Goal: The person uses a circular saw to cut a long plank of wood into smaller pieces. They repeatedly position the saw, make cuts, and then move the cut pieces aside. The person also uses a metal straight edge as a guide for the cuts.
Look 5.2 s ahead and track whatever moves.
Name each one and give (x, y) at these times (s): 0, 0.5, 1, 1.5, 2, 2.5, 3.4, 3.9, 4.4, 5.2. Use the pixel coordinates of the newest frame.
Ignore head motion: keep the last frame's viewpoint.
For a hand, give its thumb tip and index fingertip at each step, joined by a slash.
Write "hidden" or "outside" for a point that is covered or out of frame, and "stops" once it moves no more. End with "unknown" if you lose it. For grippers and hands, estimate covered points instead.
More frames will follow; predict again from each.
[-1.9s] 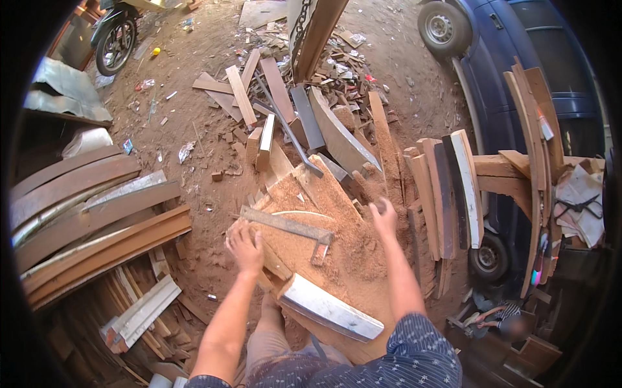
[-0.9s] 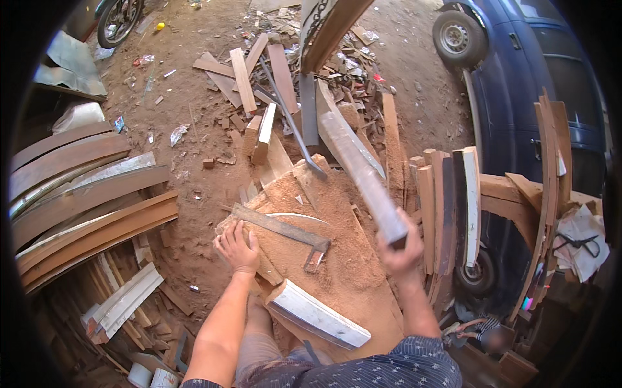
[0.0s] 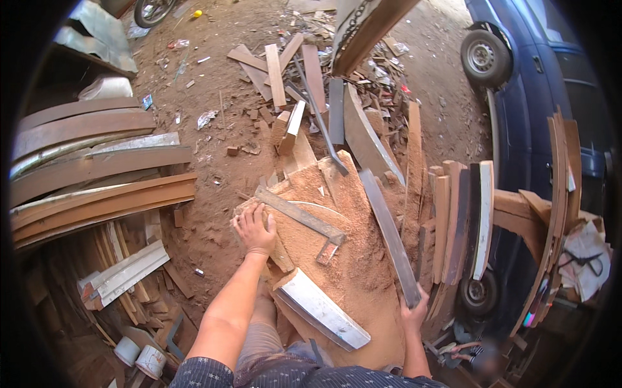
wide reddish weathered plank: (389, 236) (357, 189) (357, 189) hidden hidden hidden hidden hidden hidden hidden
pair of short brown boards, one white-edged: (288, 127) (288, 127) (283, 120) (287, 138) (406, 234) (404, 261) (403, 267) stops
thick white-painted wooden plank: (322, 310) (322, 310) (322, 310) (322, 310) (322, 310) (322, 310) (323, 316) (327, 307) (338, 365) (354, 365)
left hand: (270, 218)/(261, 206) (274, 223)/(264, 211) (276, 222)/(265, 209) (271, 220)/(261, 207) (254, 225)/(244, 210) (192, 361)/(203, 345) outside/(255, 387) (264, 355)/(257, 344) (317, 369)/(332, 355) (332, 368)/(343, 355)
right hand: (404, 299)/(419, 287) (280, 144)/(298, 124) (275, 128)/(296, 127) (287, 124)/(296, 109) (418, 308)/(439, 290) (400, 310)/(415, 302) (320, 325)/(330, 293) (327, 325)/(331, 316) (363, 366)/(345, 366) (377, 367)/(361, 367)

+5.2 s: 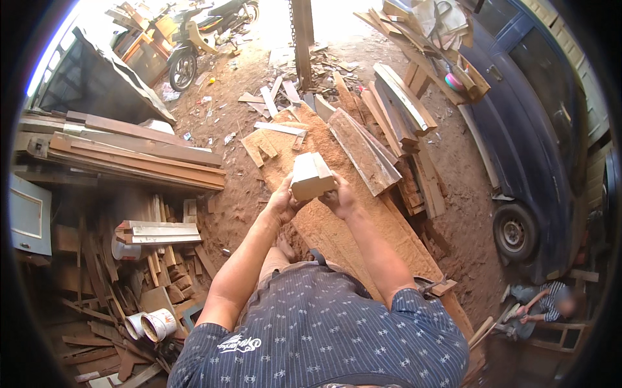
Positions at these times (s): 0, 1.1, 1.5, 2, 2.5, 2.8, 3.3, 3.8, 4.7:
thick white-painted wooden plank: (312, 176) (295, 177) (288, 182) (296, 202) (283, 186) (286, 192) (299, 198) (295, 198) (290, 196)
teal and silver circular saw: (431, 287) (431, 287) (431, 287) (431, 287) (431, 287) (431, 287) (431, 287) (431, 287) (413, 297)
left hand: (291, 175)/(306, 178) (278, 176)/(308, 176) (276, 186)/(298, 191) (292, 223)/(297, 226) (281, 204)/(287, 207) (295, 207)/(289, 217) (321, 211)/(302, 214) (288, 220)/(286, 226) (258, 246)/(254, 244)
right hand: (333, 172)/(318, 175) (300, 195)/(306, 176) (301, 192)/(304, 182) (299, 227)/(305, 221) (300, 215)/(304, 204) (305, 234)/(316, 209) (326, 237)/(326, 217) (319, 235)/(323, 217) (381, 294)/(384, 297)

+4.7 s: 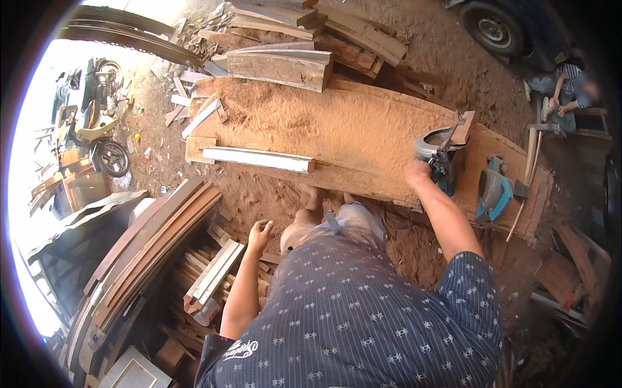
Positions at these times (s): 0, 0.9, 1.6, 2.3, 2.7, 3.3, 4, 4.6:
teal and silver circular saw: (440, 155) (370, 195) (338, 189) (319, 185) (305, 185) (289, 181) (263, 178) (249, 176)
left hand: (272, 222)/(269, 222) (329, 180)/(329, 180) (316, 181)/(309, 182) (302, 179)/(298, 181) (291, 179)/(290, 179) (279, 178)/(278, 179) (260, 172)/(263, 174) (250, 170)/(253, 173)
right hand: (410, 170)/(414, 170) (377, 220)/(376, 203) (346, 213)/(350, 199) (327, 208)/(332, 198) (316, 205)/(319, 196) (303, 201)/(306, 191) (273, 195)/(279, 185) (256, 190)/(260, 183)

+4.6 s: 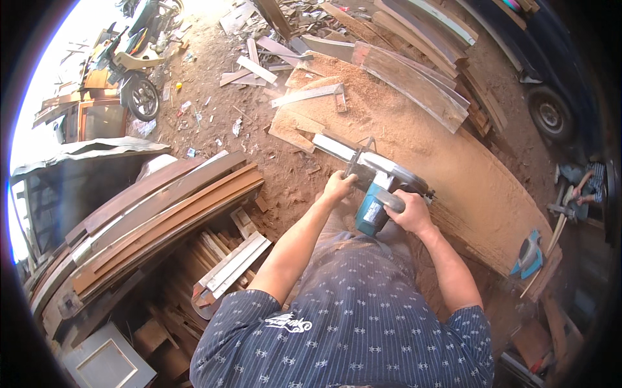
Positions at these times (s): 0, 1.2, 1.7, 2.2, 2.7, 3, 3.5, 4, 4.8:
thick white-painted wooden plank: (345, 152) (345, 152) (345, 152) (345, 152) (345, 152) (345, 152) (345, 152) (365, 159) (347, 161)
teal and silver circular saw: (383, 189) (347, 163) (328, 153) (318, 149) (304, 142) (283, 134) (324, 125) (524, 210) (501, 208)
left hand: (356, 175)/(353, 178) (327, 165)/(325, 166) (310, 157)/(311, 159) (302, 155)/(301, 157) (293, 150)/(291, 153) (277, 144)/(276, 148) (307, 141)/(314, 147) (412, 194)/(417, 182) (347, 184)/(346, 163)
right hand: (387, 207)/(391, 200) (353, 193)/(360, 186) (335, 189)/(341, 179) (323, 186)/(331, 175) (309, 179)/(316, 168) (290, 166)/(295, 156) (361, 154)/(365, 142) (511, 193)/(512, 176) (468, 213)/(467, 209)

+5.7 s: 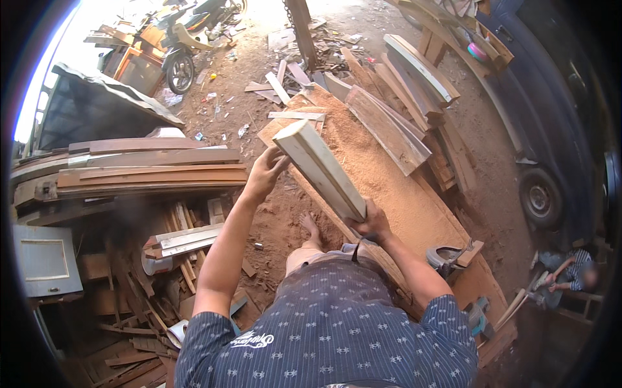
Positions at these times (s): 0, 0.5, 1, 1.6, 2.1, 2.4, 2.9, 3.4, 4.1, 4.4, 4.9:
thick white-painted wooden plank: (322, 173) (320, 186) (312, 181) stops
teal and silver circular saw: (450, 262) (450, 262) (450, 262) (459, 264) (415, 256) (384, 247) (370, 243) (360, 234) (342, 221) (335, 215) (325, 204)
left hand: (291, 166)/(287, 150) (257, 287)/(243, 279) (248, 223)/(243, 220) (310, 222)/(308, 213) (378, 233)/(372, 233) (356, 230)/(350, 231) (345, 229)/(341, 229) (340, 222)/(335, 222) (327, 213)/(323, 213) (323, 208)/(320, 209) (314, 198)/(312, 198)
right hand: (345, 220)/(358, 200) (326, 206)/(335, 195) (386, 233)/(388, 235) (424, 266)/(429, 268) (406, 281)/(410, 271) (376, 274)/(380, 265) (369, 268)/(373, 261) (362, 258)/(366, 252) (344, 247)/(349, 243) (340, 243)/(344, 238) (328, 233)/(332, 226)

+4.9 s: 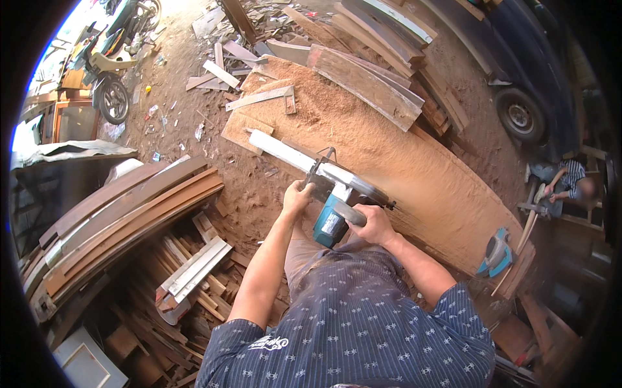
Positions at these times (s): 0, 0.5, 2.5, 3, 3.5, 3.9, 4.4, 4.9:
thick white-painted wooden plank: (294, 158) (294, 158) (294, 158) (294, 158) (294, 158) (299, 163) (289, 180) (287, 188)
teal and silver circular saw: (341, 198) (317, 185) (215, 138) (258, 150) (497, 226) (479, 217) stops
left hand: (313, 186)/(310, 185) (297, 178)/(295, 177) (206, 143)/(209, 145) (220, 182)/(224, 181) (311, 208)/(308, 211) (357, 175)/(339, 181) (293, 201)/(304, 192) (300, 222)/(295, 210)
right hand: (350, 224)/(351, 215) (331, 216)/(334, 207) (222, 162)/(220, 151) (321, 178)/(320, 156) (481, 207)/(479, 190) (452, 225)/(454, 222) (444, 228)/(447, 225) (397, 193)/(402, 184)

